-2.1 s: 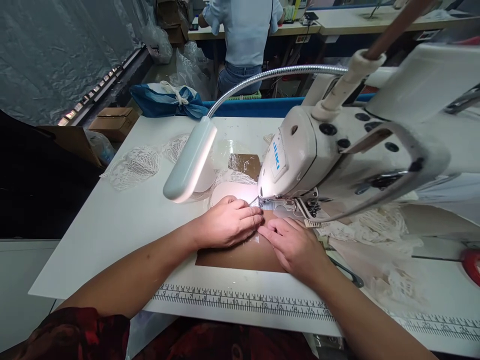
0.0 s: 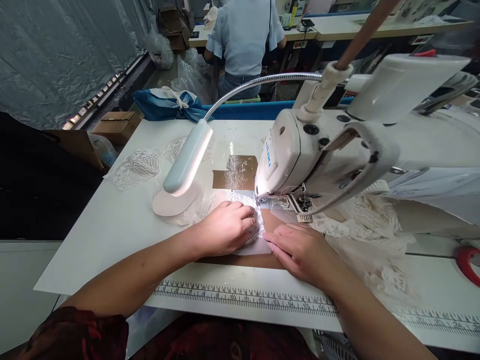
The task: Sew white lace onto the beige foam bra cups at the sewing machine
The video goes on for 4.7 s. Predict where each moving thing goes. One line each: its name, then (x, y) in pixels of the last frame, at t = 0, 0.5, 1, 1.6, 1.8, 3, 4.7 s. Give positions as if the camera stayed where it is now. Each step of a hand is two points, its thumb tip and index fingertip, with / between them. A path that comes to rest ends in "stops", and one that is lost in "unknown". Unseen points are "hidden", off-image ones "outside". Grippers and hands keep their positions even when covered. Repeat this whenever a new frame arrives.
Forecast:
beige foam bra cup with white lace: (246, 222) (243, 213) (232, 194) (232, 189) (232, 188) (234, 257) (233, 274)
small dark thread snips: (340, 268) (340, 268) (340, 268) (340, 268) (337, 266) (308, 249) (254, 235)
left hand: (252, 233)/(256, 224) (251, 229)/(258, 220) (242, 210)/(251, 204) (244, 207)/(246, 192) (242, 205)/(244, 192) (243, 229)/(239, 226) (250, 249)/(244, 250)
right hand: (272, 242)/(265, 241) (271, 239)/(262, 236) (270, 225)/(257, 214) (266, 223)/(257, 211) (278, 232)/(269, 220) (311, 259)/(297, 235) (254, 235)/(250, 232)

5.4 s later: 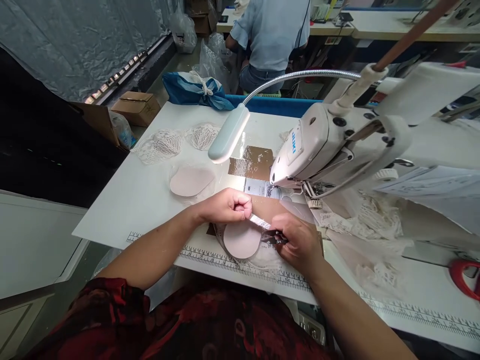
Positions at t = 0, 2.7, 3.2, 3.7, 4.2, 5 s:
beige foam bra cup with white lace: (247, 242) (244, 234) (238, 236) (237, 236) stops
small dark thread snips: (276, 237) (291, 217) stops
scissors with red and yellow handles: hidden (346, 288) (285, 239) (284, 239) (281, 235) (324, 248)
left hand: (248, 217)/(243, 220) (253, 209)/(253, 212) (250, 211)/(255, 213) (250, 213)/(254, 215) (249, 216)/(249, 218) (249, 215)/(249, 218)
right hand: (274, 230)/(268, 232) (313, 275)/(317, 253) (276, 238)/(276, 222) (277, 237)/(276, 222) (271, 234)/(273, 223) (314, 245)/(317, 224)

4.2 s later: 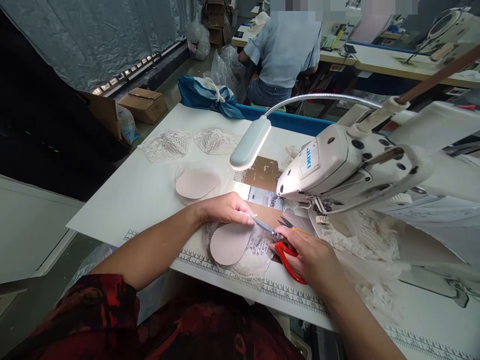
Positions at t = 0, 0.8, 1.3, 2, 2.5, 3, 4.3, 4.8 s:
beige foam bra cup with white lace: (237, 246) (240, 247) (238, 245) (245, 246) (253, 245) (246, 230) (250, 210) (251, 206)
small dark thread snips: (288, 225) (288, 225) (288, 225) (288, 225) (287, 217) (265, 226) (268, 230) (267, 231)
scissors with red and yellow handles: (283, 247) (326, 264) (382, 290) (460, 327) stops
left hand: (256, 225)/(254, 227) (256, 224)/(254, 226) (257, 223)/(257, 227) (258, 221)/(264, 212) (252, 241)/(257, 232) (264, 216)/(271, 212) (263, 209)/(273, 203) (260, 204)/(270, 198)
right hand: (274, 245)/(276, 234) (317, 260)/(321, 239) unknown

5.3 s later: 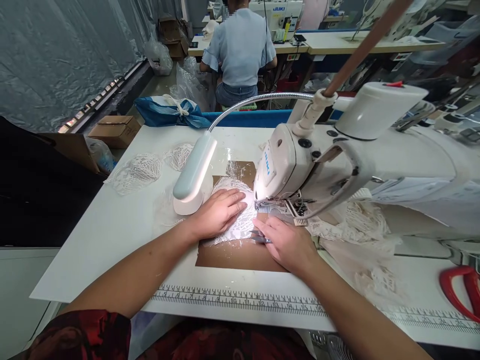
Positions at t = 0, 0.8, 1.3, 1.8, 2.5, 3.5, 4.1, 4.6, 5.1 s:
beige foam bra cup with white lace: (234, 213) (233, 208) (253, 280) (249, 337) (260, 335) (268, 319) (264, 317) stops
beige foam bra cup with white lace: (187, 203) (187, 203) (187, 203) (187, 203) (187, 203) (208, 240) (211, 248) (216, 268) (221, 271)
small dark thread snips: (261, 236) (265, 231) (265, 241) (274, 256) (268, 257) (276, 239) (249, 237) stops
left hand: (239, 214)/(248, 206) (237, 210)/(242, 201) (250, 286)/(259, 281) (249, 256)/(245, 257) (260, 260)/(254, 263) (221, 216)/(218, 220) (238, 244)/(241, 209) (241, 246)/(237, 245) (243, 244)/(243, 245)
right hand: (268, 235)/(254, 221) (268, 231)/(256, 220) (258, 242)/(249, 224) (262, 261)/(250, 235) (260, 261)/(253, 253) (266, 248)/(258, 236) (237, 241)/(242, 247) (242, 241)/(241, 243) (247, 243)/(240, 234)

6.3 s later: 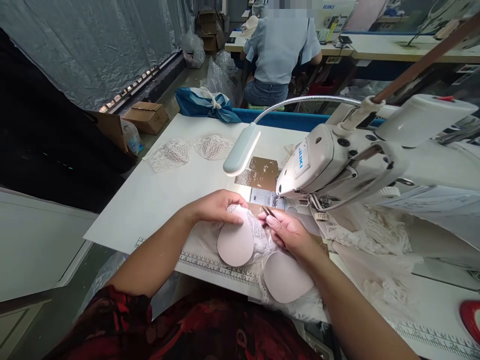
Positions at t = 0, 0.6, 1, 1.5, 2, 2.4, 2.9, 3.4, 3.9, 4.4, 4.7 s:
beige foam bra cup with white lace: (238, 241) (244, 245) (244, 246) (245, 248) (243, 252) (245, 245) (244, 245) (245, 248) (245, 248) (245, 251) (255, 241)
small dark thread snips: (270, 214) (270, 214) (269, 221) (268, 224) (261, 216) (268, 221) (268, 216) (271, 227) (270, 226) (269, 215) (277, 218)
left hand: (243, 222)/(249, 213) (258, 224)/(257, 225) (261, 223)/(262, 225) (263, 228)/(253, 232) unknown
right hand: (265, 216)/(257, 219) (270, 215)/(261, 212) (266, 224)/(262, 220) (264, 226)/(262, 225) (260, 223)/(259, 215) (261, 226)/(259, 227) (264, 221)/(259, 217) (263, 227)/(259, 222) (264, 227)/(260, 224) (264, 221)/(263, 218) (272, 222)/(278, 225)

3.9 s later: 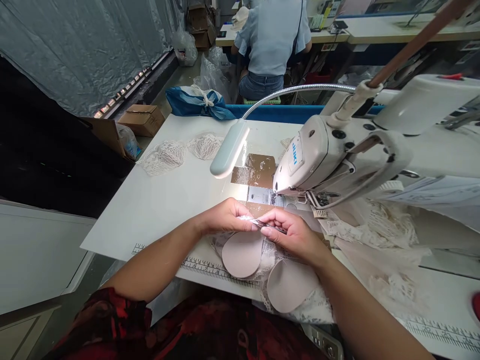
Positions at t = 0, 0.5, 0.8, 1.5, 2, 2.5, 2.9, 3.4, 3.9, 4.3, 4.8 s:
beige foam bra cup with white lace: (242, 252) (242, 255) (252, 242) (257, 228) (255, 217) (252, 209) (251, 201) (249, 194) (221, 215) hidden hidden
small dark thread snips: (269, 226) (266, 215) (275, 216) (279, 222) (280, 223) (278, 224) (276, 221) (316, 236) (255, 193) (213, 164) (368, 229)
left hand: (262, 229)/(240, 230) (261, 231)/(249, 234) (249, 209)/(245, 211) (263, 224)/(269, 206) (256, 215)/(270, 200) (268, 218)/(275, 210) (265, 213)/(273, 205) (262, 208)/(270, 194) (218, 203)/(221, 199) (165, 147)/(166, 140) (192, 177)/(189, 161)
right hand: (261, 227)/(258, 224) (261, 221)/(261, 218) (270, 221)/(277, 224) (284, 226)/(271, 214) (284, 226)/(272, 214) (283, 225)/(272, 214) (282, 224)/(271, 210) (296, 241)/(298, 236) unknown

